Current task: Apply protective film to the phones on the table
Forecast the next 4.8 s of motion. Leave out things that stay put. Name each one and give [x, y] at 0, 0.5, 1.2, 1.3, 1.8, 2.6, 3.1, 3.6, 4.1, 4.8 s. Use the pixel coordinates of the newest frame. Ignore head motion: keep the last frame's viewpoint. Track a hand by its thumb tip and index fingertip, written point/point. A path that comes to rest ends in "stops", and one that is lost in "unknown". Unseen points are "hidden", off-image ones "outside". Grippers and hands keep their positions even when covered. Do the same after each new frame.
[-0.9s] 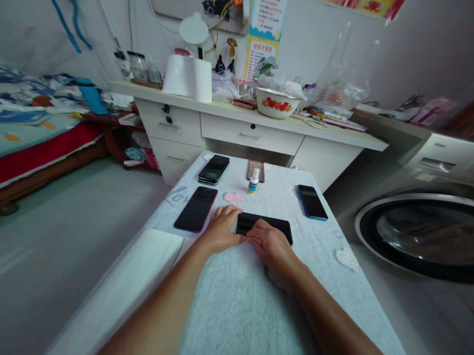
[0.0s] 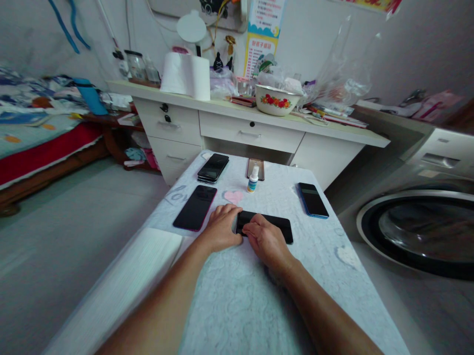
right hand: [249, 232]/[243, 234] [260, 239]/[253, 241] [255, 235]/[249, 237] [257, 232]/[250, 233] [259, 228]/[253, 229] [264, 222]/[261, 223] [267, 219]/[264, 220] [252, 228]/[250, 233] [258, 220]/[255, 223] [260, 216]/[258, 218]

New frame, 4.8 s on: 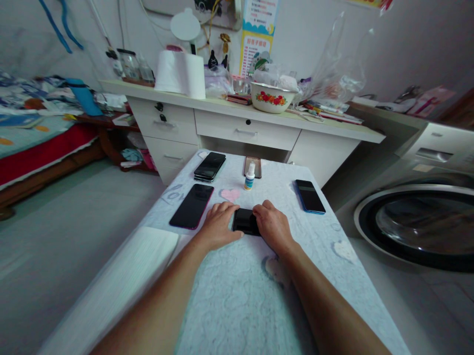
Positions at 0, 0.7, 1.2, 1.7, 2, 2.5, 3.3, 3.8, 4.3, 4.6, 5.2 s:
right hand: [257, 213]/[254, 215] [254, 214]/[251, 215] [254, 213]/[250, 214] [246, 214]/[243, 216] [256, 209]/[254, 211] [257, 209]/[254, 211] [251, 208]/[248, 211] [261, 209]/[259, 211] [252, 222]/[249, 224] [257, 218]/[253, 220] [269, 212]/[266, 214]

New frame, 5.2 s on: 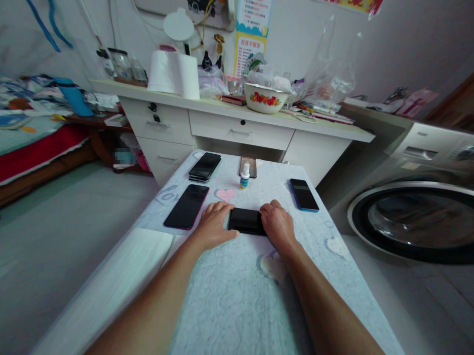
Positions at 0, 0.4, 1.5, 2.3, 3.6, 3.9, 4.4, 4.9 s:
right hand: [263, 211]/[261, 213] [253, 213]/[250, 215] [259, 214]/[255, 216] [264, 212]/[261, 215] [267, 213]/[264, 216] [268, 213]/[264, 215] [262, 218]/[258, 219] [268, 215]/[265, 217]

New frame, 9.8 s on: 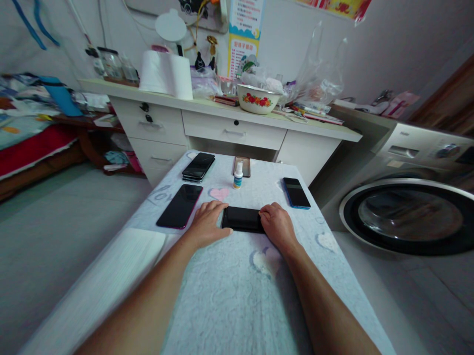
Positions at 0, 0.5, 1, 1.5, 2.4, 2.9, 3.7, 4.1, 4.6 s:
right hand: [263, 213]/[260, 215] [263, 213]/[260, 215] [263, 213]/[260, 215] [262, 212]/[259, 214] [263, 213]/[260, 215] [265, 217]/[260, 219] [266, 212]/[264, 215] [256, 214]/[252, 217] [240, 224]/[238, 229]

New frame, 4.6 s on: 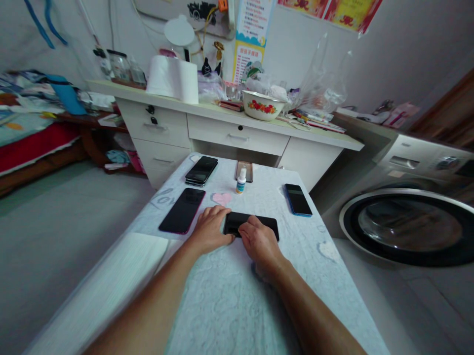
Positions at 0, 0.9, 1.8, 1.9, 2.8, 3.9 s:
right hand: [244, 231]/[241, 236] [266, 223]/[263, 226] [259, 237]/[254, 238] [267, 238]/[262, 240] [278, 222]/[275, 223] [268, 238]/[263, 238]

